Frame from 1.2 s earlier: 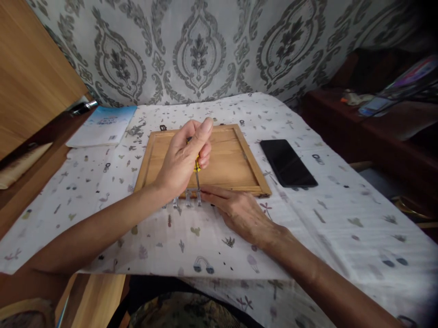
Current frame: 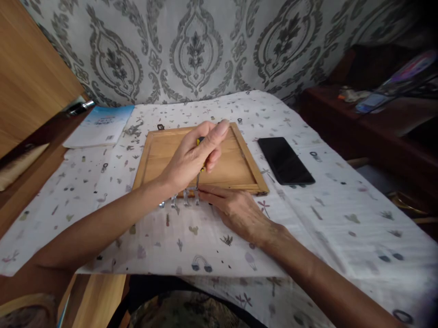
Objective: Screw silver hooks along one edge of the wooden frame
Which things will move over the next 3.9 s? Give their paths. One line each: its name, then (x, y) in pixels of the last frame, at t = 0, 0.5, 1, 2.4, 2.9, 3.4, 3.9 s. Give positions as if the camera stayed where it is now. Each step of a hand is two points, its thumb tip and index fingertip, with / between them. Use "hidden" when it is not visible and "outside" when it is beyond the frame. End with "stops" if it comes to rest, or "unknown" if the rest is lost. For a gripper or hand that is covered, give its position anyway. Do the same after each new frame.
yellow and black screwdriver: (201, 167) (200, 166) (197, 164) (198, 165) (196, 163) (184, 179) (182, 186)
left hand: (231, 121)/(220, 146) (239, 123)/(222, 155) (231, 116)/(215, 149) (232, 132)/(218, 156) (229, 121)/(212, 151) (190, 175)/(188, 186) (191, 187)/(192, 193)

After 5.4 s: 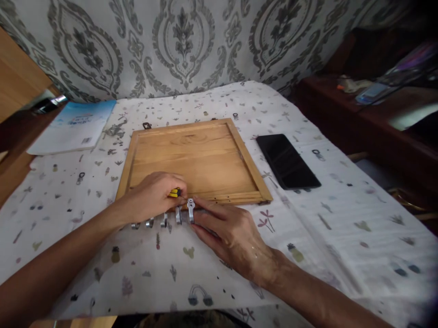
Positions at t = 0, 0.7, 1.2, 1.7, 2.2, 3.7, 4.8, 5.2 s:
yellow and black screwdriver: (174, 193) (177, 194) (129, 169) (78, 152) (102, 150) (176, 190) (180, 185) (182, 185)
left hand: (184, 197)/(180, 205) (180, 198)/(182, 205) (133, 169)/(138, 172) (108, 131)/(117, 159) (106, 151)/(111, 151) (192, 203)/(188, 206) (198, 207)/(189, 199) (195, 209)/(189, 202)

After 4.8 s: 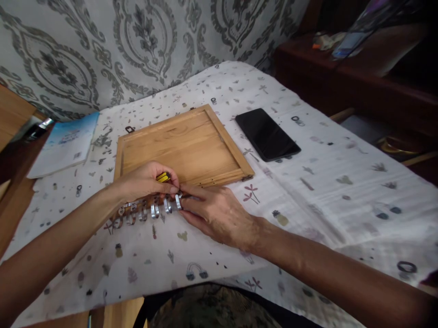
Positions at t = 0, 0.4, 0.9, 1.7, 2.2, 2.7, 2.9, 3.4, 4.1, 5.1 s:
yellow and black screwdriver: (164, 178) (165, 178) (165, 179) (165, 180) (165, 180) (165, 179) (165, 179) (166, 178) (163, 179) (138, 175)
left hand: (182, 195)/(175, 189) (180, 197)/(175, 192) (180, 197)/(176, 193) (182, 197)/(176, 193) (184, 196)/(175, 189) (184, 195)/(175, 188) (183, 195)/(175, 188) (184, 195)/(176, 187) (181, 196)/(173, 188) (105, 92)/(137, 172)

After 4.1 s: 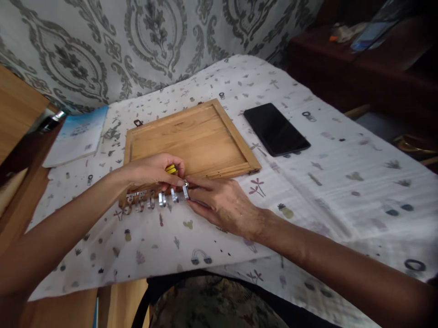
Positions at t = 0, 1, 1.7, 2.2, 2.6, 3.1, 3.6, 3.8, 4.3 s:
yellow and black screwdriver: (171, 169) (153, 158) (161, 154) (162, 155) (172, 167) (166, 157) (169, 169) (166, 160) (159, 161)
left hand: (188, 187)/(180, 179) (131, 76)/(151, 157) (164, 98)/(166, 147) (178, 105)/(176, 134) (188, 127)/(169, 153) (171, 151)/(176, 140) (186, 119)/(186, 124) (176, 116)/(178, 118) (184, 129)/(187, 131)

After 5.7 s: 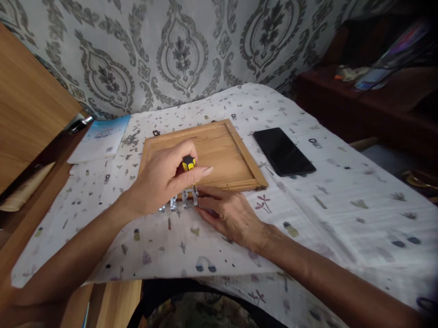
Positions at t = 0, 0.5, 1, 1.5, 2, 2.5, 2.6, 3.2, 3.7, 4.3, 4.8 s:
yellow and black screwdriver: (190, 169) (188, 166) (187, 170) (185, 167) (183, 167) (179, 172) (179, 173) (176, 171) (203, 177) (203, 175) (202, 180)
left hand: (210, 167)/(191, 170) (197, 172)/(192, 163) (199, 169)/(197, 165) (198, 137)/(188, 163) (196, 131)/(191, 155) (188, 139)/(186, 145) (190, 138)/(189, 146) (174, 116)/(178, 141) (225, 139)/(222, 155) (228, 138)/(222, 155) (226, 140)/(219, 158)

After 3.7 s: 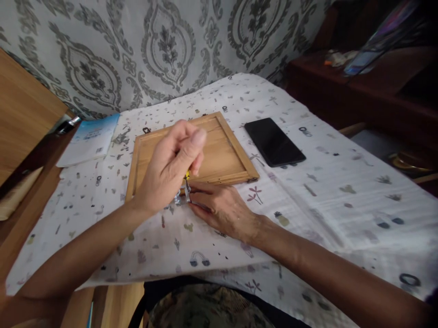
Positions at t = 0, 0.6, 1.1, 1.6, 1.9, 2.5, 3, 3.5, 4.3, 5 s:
yellow and black screwdriver: (186, 173) (187, 171) (186, 176) (177, 161) (182, 177) (185, 182) stops
left hand: (205, 131)/(205, 148) (208, 131)/(205, 149) (207, 132)/(202, 152) (197, 130)/(193, 146) (199, 125)/(191, 145) (207, 139)/(201, 157) (201, 131)/(194, 153) (203, 137)/(199, 152) (187, 126)/(187, 148) (199, 129)/(190, 158)

